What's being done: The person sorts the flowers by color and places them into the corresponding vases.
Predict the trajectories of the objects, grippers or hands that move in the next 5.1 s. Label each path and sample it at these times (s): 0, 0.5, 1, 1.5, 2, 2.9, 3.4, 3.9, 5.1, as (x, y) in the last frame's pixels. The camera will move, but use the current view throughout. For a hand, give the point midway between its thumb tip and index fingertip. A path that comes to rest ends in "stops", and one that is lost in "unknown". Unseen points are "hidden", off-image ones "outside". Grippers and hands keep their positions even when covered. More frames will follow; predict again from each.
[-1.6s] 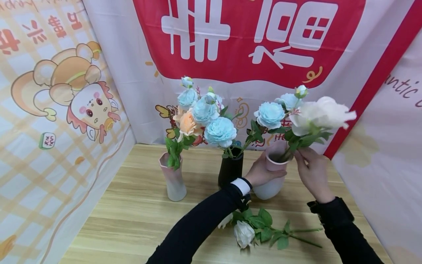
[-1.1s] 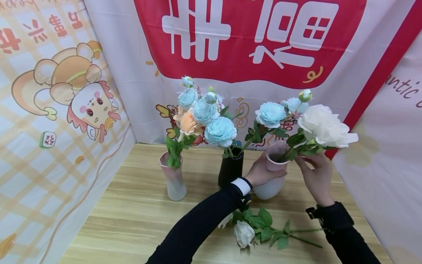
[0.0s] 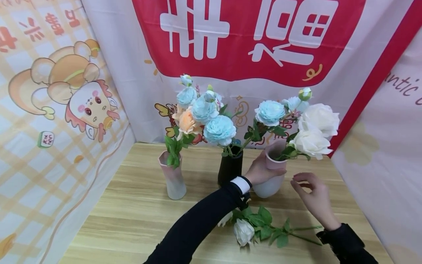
white rose: (261, 232) (261, 232) (261, 231) (262, 231) (264, 225) (261, 219) (261, 216) (266, 211) (334, 179)
right hand: (289, 181) (270, 210) (270, 227) (272, 229) (275, 225) (276, 215) (274, 210) (282, 206) (317, 186)

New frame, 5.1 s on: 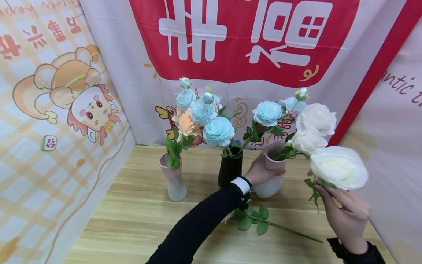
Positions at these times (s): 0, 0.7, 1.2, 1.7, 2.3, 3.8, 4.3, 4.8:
white rose: (331, 177) (358, 163) (360, 162) (362, 161) (336, 153) (292, 134) (291, 131) (293, 145)
right hand: (315, 185) (330, 169) unknown

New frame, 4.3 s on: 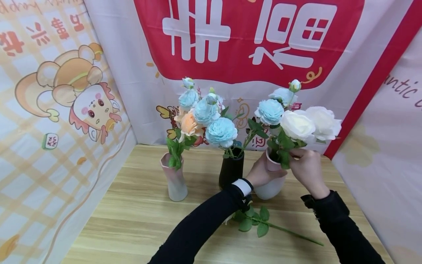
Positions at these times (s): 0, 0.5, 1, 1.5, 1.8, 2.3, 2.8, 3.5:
white rose: (293, 133) (295, 147) stops
white rose: (255, 219) (255, 219) (255, 219) (255, 219) (254, 219) (253, 221) (255, 226) (274, 222)
right hand: (284, 154) (283, 148) (291, 173) (268, 212) (265, 222) (262, 226) (270, 224) (293, 219)

